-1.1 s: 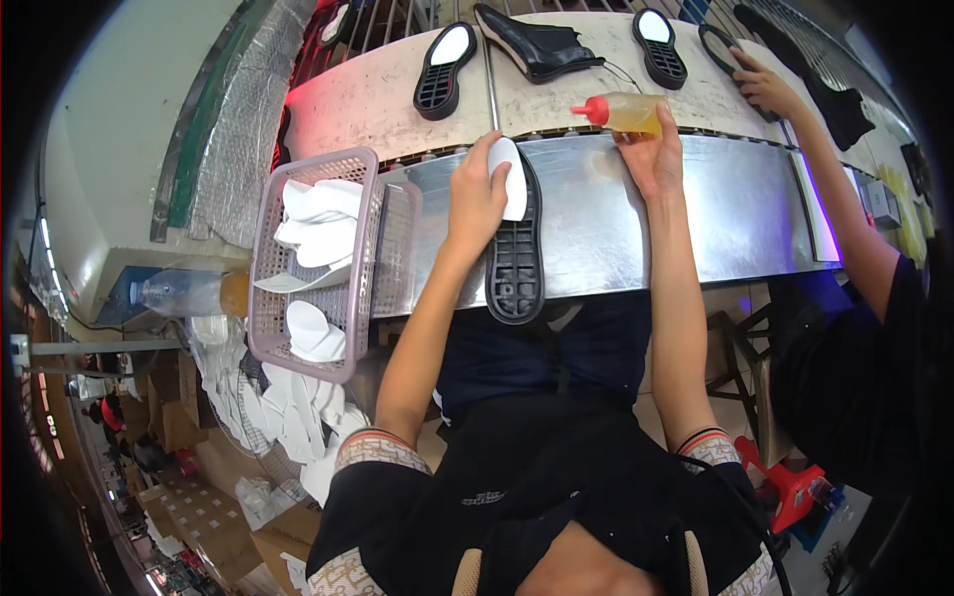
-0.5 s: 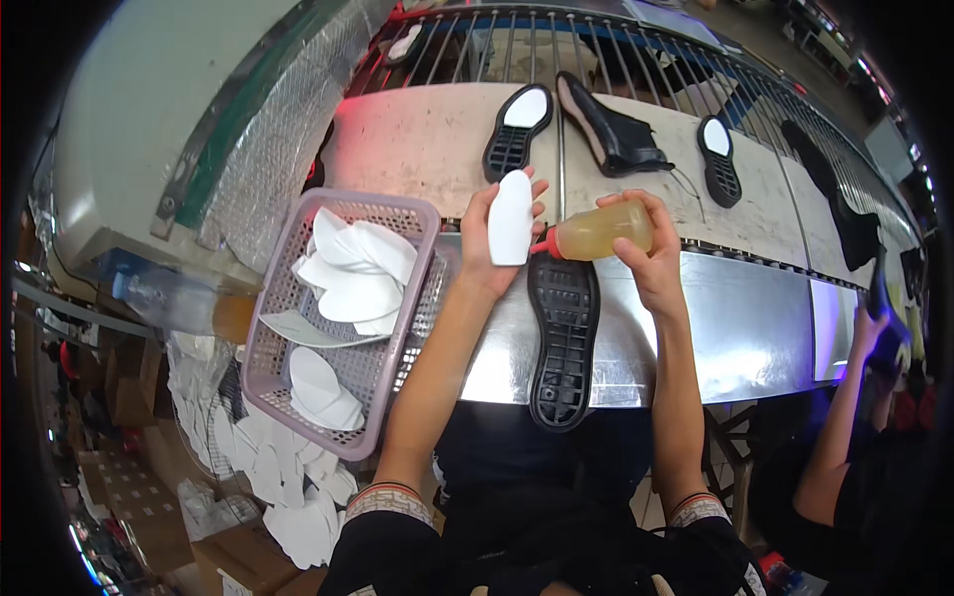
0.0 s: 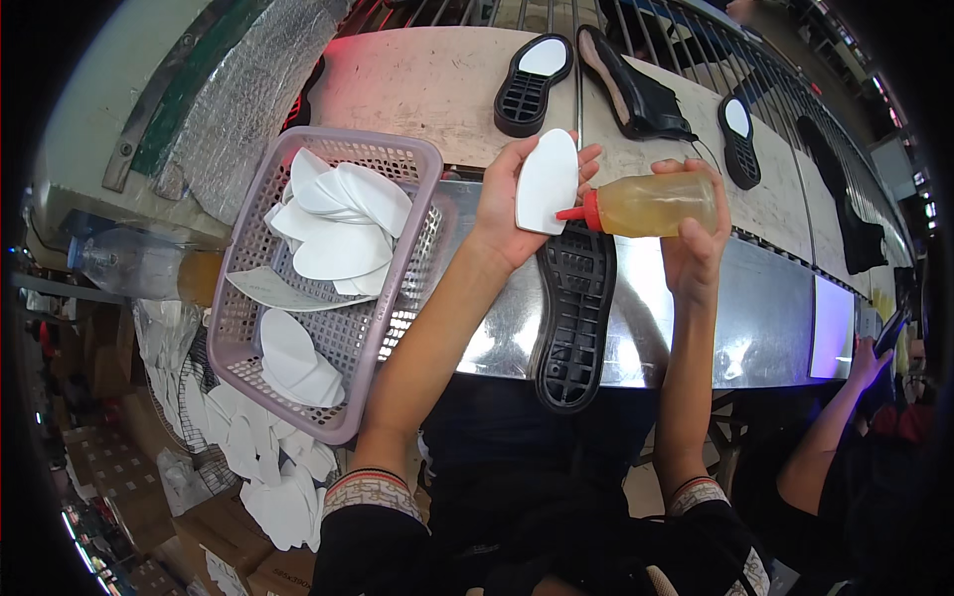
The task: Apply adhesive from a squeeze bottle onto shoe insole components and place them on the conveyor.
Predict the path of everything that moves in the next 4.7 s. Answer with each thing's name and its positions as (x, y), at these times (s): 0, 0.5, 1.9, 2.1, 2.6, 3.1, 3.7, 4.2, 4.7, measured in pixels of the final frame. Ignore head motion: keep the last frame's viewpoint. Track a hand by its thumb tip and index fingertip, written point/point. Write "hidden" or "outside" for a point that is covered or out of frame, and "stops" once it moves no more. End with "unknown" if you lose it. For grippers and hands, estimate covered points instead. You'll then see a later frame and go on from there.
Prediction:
squeeze bottle of yellow glue with red nozzle: (647, 206) (661, 193) (737, 191) (735, 189) (731, 184) (728, 181) (725, 172) (715, 170) (707, 171)
white insole pad: (547, 182) (569, 208) (579, 244) (585, 247) (586, 250) (579, 239) (574, 245) (574, 232) (478, 43)
black rubber shoe sole: (575, 302) (575, 302) (575, 302) (575, 302) (575, 302) (575, 302) (575, 302) (560, 279) (480, 55)
left hand: (531, 140)/(574, 137) (556, 162)/(597, 172) (605, 222)/(562, 186) (607, 221)/(564, 190) (602, 226)/(569, 198) (586, 250)/(577, 197) (587, 263)/(567, 234) (570, 366)/(546, 311) (513, 79)/(488, 68)
right hand: (681, 223)/(683, 159) (680, 204)/(699, 157) (761, 200)/(744, 174) (759, 197)/(742, 172) (757, 196)/(739, 173) (755, 191)/(736, 170) (751, 198)/(727, 174) (738, 190)/(719, 173) (732, 194)/(717, 177)

